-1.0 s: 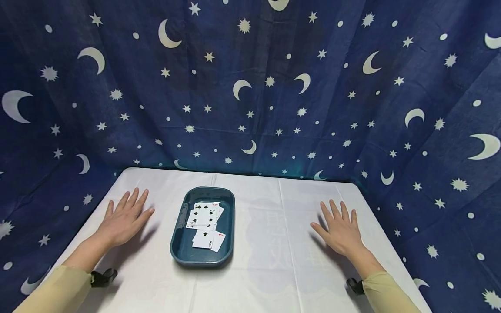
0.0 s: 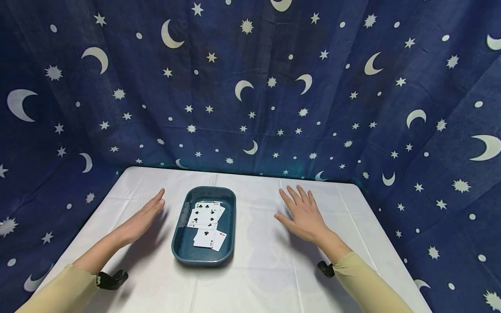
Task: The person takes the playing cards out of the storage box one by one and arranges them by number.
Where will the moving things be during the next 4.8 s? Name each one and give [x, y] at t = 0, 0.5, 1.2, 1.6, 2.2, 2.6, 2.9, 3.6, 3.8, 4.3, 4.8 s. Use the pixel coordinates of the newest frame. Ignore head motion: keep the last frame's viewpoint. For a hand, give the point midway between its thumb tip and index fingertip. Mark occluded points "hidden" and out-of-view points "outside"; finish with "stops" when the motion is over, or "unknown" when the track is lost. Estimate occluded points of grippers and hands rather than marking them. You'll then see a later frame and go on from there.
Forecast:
four of spades card: [204, 218] [204, 218] [204, 218] [204, 218] [203, 218] [203, 221] [203, 220] [206, 228] [206, 227] [209, 222] [227, 203]
left hand: [163, 196] [175, 200] [181, 209] [182, 211] unknown
right hand: [280, 203] [255, 199] [219, 202] [212, 209] [206, 224] [206, 231] [204, 228] [206, 230] [206, 229] [208, 222] [229, 204]

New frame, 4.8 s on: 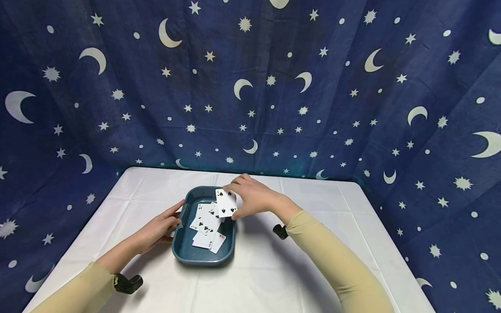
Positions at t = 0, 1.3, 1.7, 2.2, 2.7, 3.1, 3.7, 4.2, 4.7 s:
four of spades card: [226, 203] [274, 204] [274, 207] stops
right hand: [229, 204] [276, 206] [275, 209] [275, 210] [275, 208] [274, 203] [250, 193] [217, 204] [208, 219]

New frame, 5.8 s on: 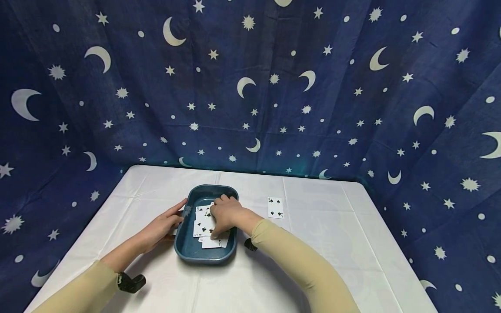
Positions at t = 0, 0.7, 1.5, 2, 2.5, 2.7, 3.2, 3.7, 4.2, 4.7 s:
four of clubs card: [208, 220] [207, 220] [240, 197] [274, 196] [298, 200] [301, 203] [302, 207] stops
right hand: [212, 227] [209, 223] [243, 197] [276, 198] [299, 202] [303, 204] [305, 209] stops

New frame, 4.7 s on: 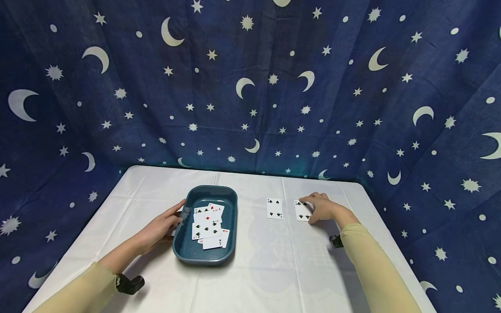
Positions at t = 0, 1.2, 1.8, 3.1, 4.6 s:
right hand: [307, 213] [276, 195] [226, 203] [211, 233] [208, 224]

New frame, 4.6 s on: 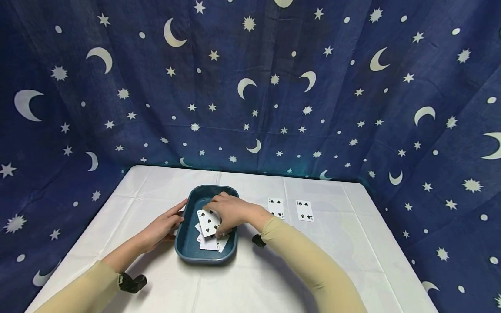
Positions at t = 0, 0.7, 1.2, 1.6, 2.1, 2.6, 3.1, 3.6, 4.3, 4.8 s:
five of spades card: [209, 222] [243, 200] [270, 209] [281, 222] [281, 235] [280, 240] [280, 242] stops
right hand: [209, 223] [244, 202] [272, 210] [282, 224] [282, 239] [280, 243] [280, 244] [281, 244] [275, 226] [246, 214]

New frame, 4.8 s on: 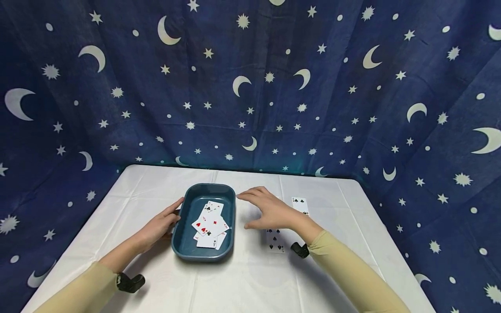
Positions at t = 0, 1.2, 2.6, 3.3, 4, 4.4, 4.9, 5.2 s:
ace of diamonds card: [215, 223] [215, 223] [214, 210] [248, 204] [276, 224] [282, 243] [279, 269] [279, 281]
right hand: [242, 212] [216, 223] [215, 211] [251, 204] [279, 226] [285, 246] [282, 272] [282, 284]

